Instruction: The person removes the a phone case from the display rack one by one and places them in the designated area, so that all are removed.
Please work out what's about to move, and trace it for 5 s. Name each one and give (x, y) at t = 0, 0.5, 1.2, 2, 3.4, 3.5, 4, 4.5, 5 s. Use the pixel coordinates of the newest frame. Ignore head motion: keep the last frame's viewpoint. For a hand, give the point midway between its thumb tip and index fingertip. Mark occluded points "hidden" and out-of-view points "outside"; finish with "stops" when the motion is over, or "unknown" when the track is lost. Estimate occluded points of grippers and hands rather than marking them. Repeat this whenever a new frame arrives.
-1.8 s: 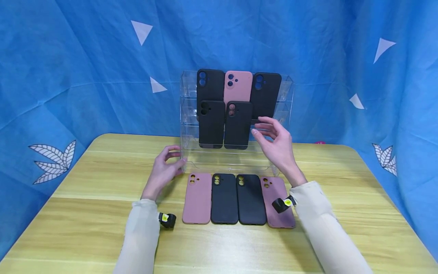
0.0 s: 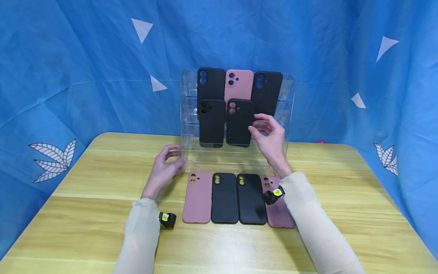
black phone case: (240, 123) (243, 117) (246, 125) (258, 137) (288, 164) (291, 166) (304, 175) (310, 185) (310, 196)
right hand: (252, 122) (257, 117) (260, 122) (271, 132) (300, 157) (304, 159) (315, 168) (319, 175) (316, 184)

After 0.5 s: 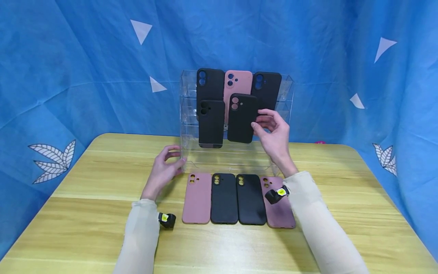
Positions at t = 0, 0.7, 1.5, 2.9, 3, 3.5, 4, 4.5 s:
black phone case: (242, 118) (245, 126) (257, 138) (287, 164) (290, 166) (303, 175) (309, 185) (309, 196)
right hand: (256, 118) (259, 123) (270, 133) (299, 158) (303, 159) (314, 168) (318, 175) (315, 184)

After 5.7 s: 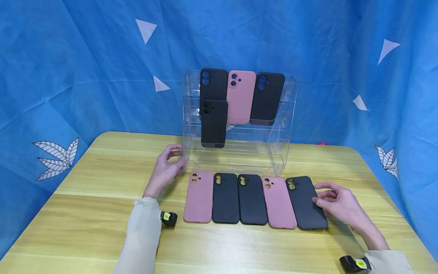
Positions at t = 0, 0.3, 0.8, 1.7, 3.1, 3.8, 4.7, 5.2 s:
right hand: (312, 193) (311, 195) (311, 196) (312, 174) (278, 145) (261, 131) (241, 124) (232, 124)

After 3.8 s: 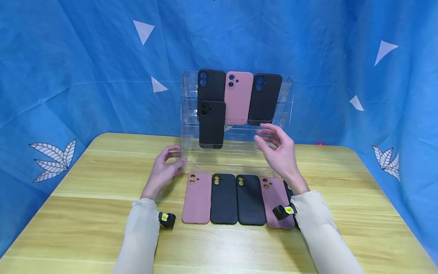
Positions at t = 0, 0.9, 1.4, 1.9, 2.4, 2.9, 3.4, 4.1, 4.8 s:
black phone case: (211, 124) (211, 124) (211, 124) (211, 124) (212, 124) (212, 124) (213, 122) (215, 118) (220, 124)
right hand: (259, 132) (239, 125) (230, 125) (224, 124) (223, 124) (224, 124) (225, 122) (229, 118) (235, 124)

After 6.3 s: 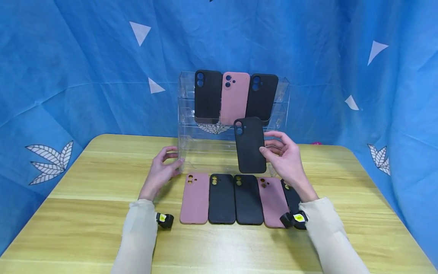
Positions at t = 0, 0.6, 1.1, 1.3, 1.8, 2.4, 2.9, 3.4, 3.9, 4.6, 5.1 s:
black phone case: (250, 145) (263, 150) (273, 156) (277, 157) (288, 167) (304, 175) (317, 183) (328, 193) (328, 200) (325, 205) (324, 197)
right hand: (264, 141) (274, 148) (283, 152) (287, 154) (299, 160) (314, 168) (327, 176) (333, 183) (331, 191) (331, 195) (317, 168)

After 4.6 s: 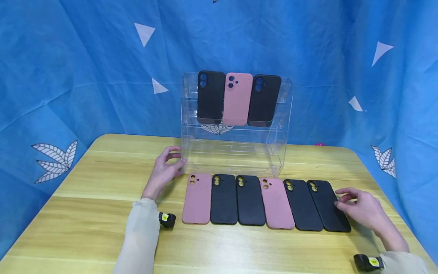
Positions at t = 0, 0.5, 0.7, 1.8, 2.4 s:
left hand: (186, 154) (186, 154) (186, 154) (187, 105) (198, 94)
right hand: (335, 197) (320, 169) (314, 161) (287, 134) (286, 133)

